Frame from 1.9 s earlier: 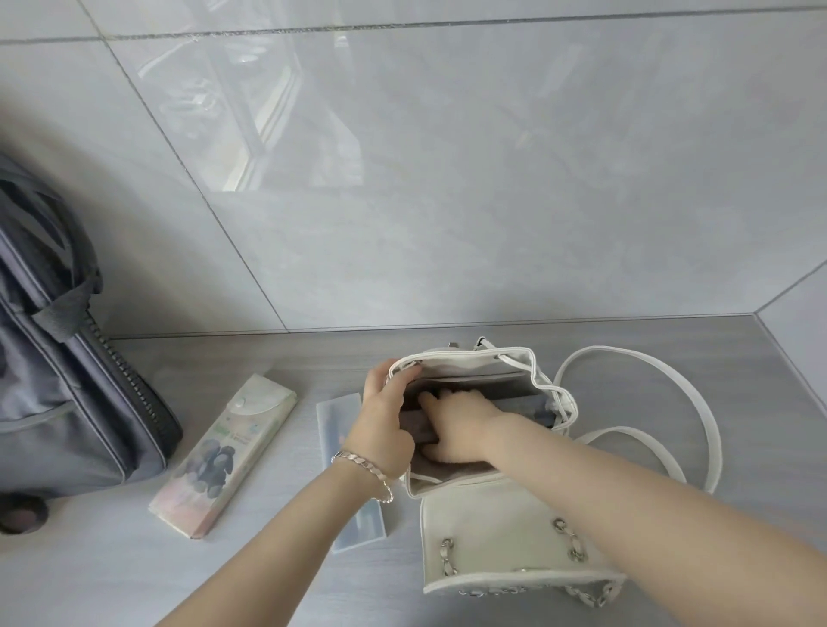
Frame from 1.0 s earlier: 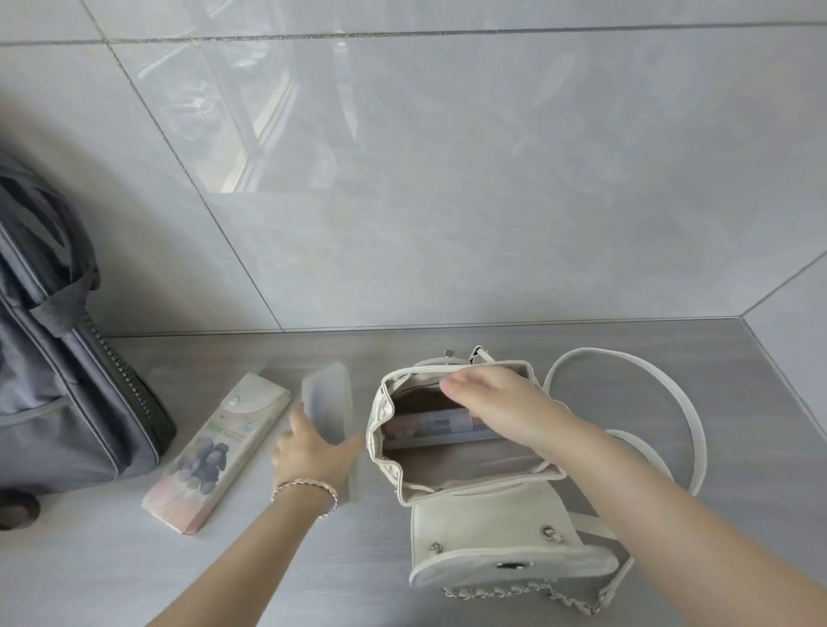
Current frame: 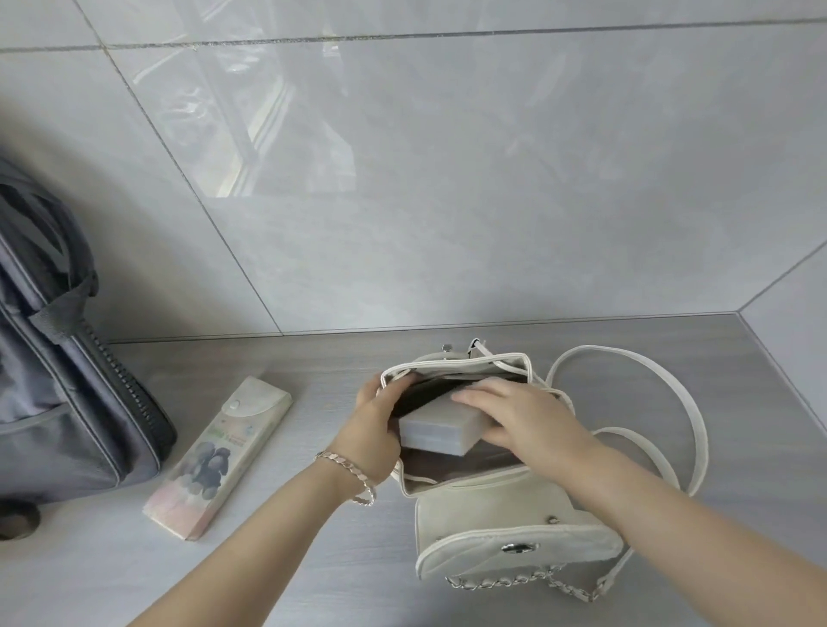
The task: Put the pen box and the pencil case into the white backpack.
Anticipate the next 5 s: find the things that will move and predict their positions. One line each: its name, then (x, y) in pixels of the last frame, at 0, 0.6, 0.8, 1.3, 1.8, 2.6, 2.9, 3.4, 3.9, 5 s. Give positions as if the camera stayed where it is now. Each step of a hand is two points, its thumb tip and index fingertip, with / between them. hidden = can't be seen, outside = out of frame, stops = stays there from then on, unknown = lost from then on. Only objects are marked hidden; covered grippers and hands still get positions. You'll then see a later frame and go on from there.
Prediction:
white quilted backpack: (478, 472) (481, 461) (485, 458) (470, 466) (482, 462) (491, 452) (487, 453) (488, 451) (484, 457) (481, 468)
translucent plastic pen box: (450, 421) (485, 396) (475, 390) (447, 393) (447, 393) hidden hidden hidden hidden hidden
pastel cartoon pencil case: (218, 458) (218, 458) (218, 458) (218, 458) (331, 380) (463, 392) (454, 396) (455, 399) (454, 405) (453, 412)
left hand: (381, 426)/(415, 370) (375, 434)/(413, 371) (382, 437)/(416, 371) (302, 424)/(280, 394) (363, 404)/(329, 326) (494, 416)/(499, 339) (442, 405)/(429, 350) (407, 381)/(383, 403) (412, 416)/(401, 452) (382, 397)/(381, 378)
right hand: (475, 423)/(443, 387) (443, 428)/(422, 392) (405, 397)/(408, 398) (482, 385)/(456, 370) (526, 373)/(524, 345) (537, 360)/(513, 335) (468, 418)/(452, 334) (444, 437)/(422, 355) (442, 451)/(422, 361) (413, 466)/(410, 377)

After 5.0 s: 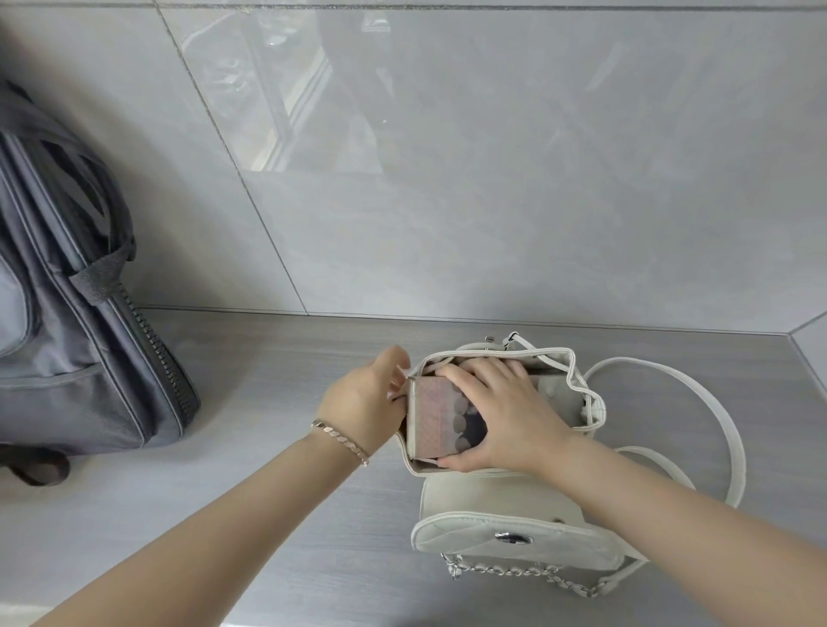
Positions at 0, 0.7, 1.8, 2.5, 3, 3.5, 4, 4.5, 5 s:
white quilted backpack: (501, 472) (508, 452) (508, 466) (502, 470) (507, 481) (512, 494) (482, 417) (480, 425) (471, 413)
pastel cartoon pencil case: (481, 414) (478, 401) (503, 413) (496, 416) (498, 440) (498, 440) hidden hidden hidden
left hand: (405, 389)/(406, 370) (394, 388)/(398, 371) (402, 421)/(410, 437) (389, 410)/(394, 423) (399, 416)/(429, 370) (399, 432)/(448, 382) (430, 481)/(437, 437) (427, 468)/(555, 443) (430, 453)/(530, 430)
right hand: (433, 463)/(435, 372) (444, 441)/(453, 383) (451, 488)/(437, 432) (528, 470)/(520, 445) (492, 353)/(534, 374) (520, 327)/(505, 348) (480, 444)/(485, 464) (481, 470)/(487, 492) (456, 473)/(502, 510)

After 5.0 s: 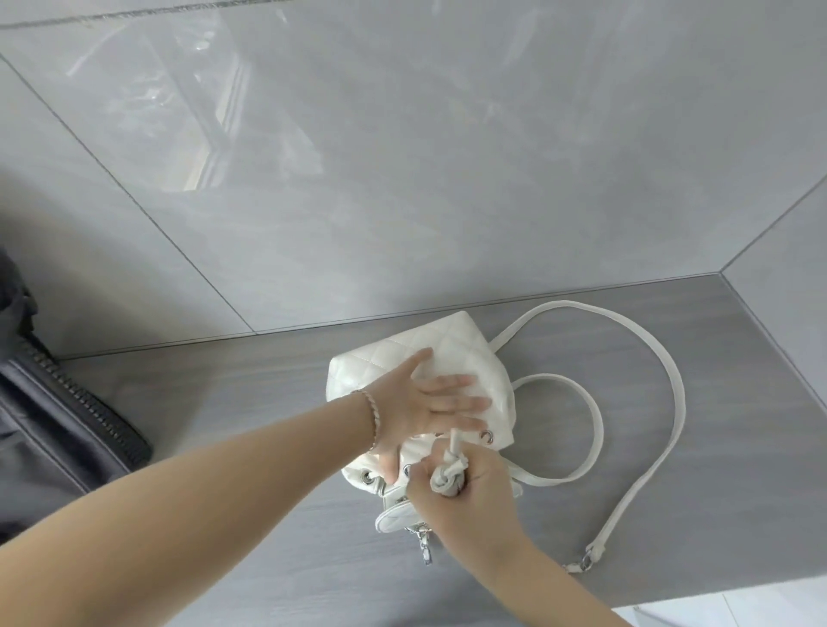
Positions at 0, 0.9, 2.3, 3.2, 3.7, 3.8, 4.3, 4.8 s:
white quilted backpack: (424, 407) (429, 429) (422, 414) (409, 410) (411, 404) (409, 401) (415, 395) (415, 391)
left hand: (397, 452)/(489, 411) (455, 410)/(440, 403) (391, 429)/(395, 399) (409, 410)/(399, 398) (418, 412)/(429, 410) (429, 396)/(433, 416) (440, 410)/(428, 415) (431, 387)/(408, 407)
right hand: (405, 475)/(456, 503) (410, 411)/(404, 427) (445, 445)/(454, 450) (442, 418)/(456, 450) (426, 470)/(439, 478) (429, 435)/(446, 448) (431, 410)/(436, 421) (423, 391)/(431, 388)

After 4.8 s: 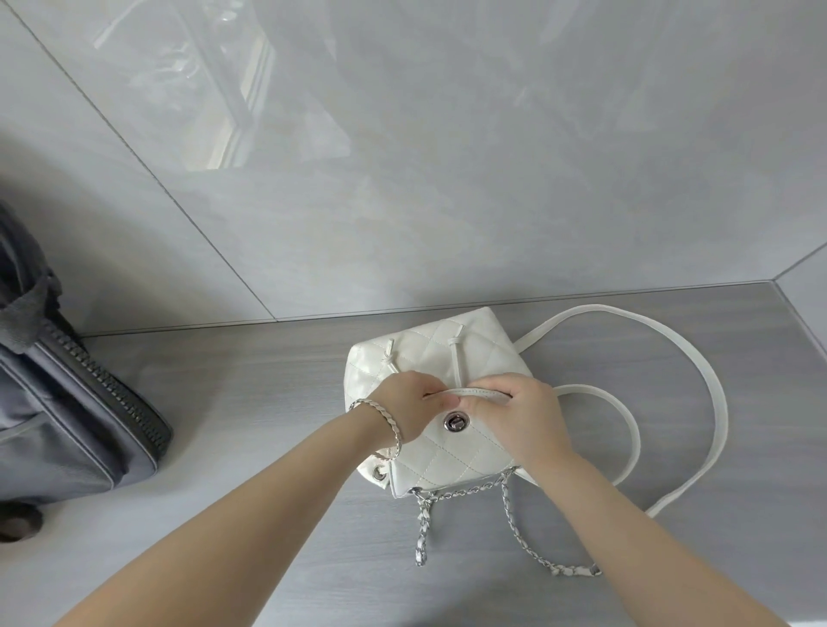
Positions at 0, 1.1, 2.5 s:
white quilted backpack: (439, 394) (442, 399) (710, 369)
left hand: (457, 391)/(432, 411) (457, 396)/(447, 419) (708, 389)/(604, 367)
right hand: (449, 395)/(457, 392) (455, 422)/(462, 453) (819, 366)/(788, 368)

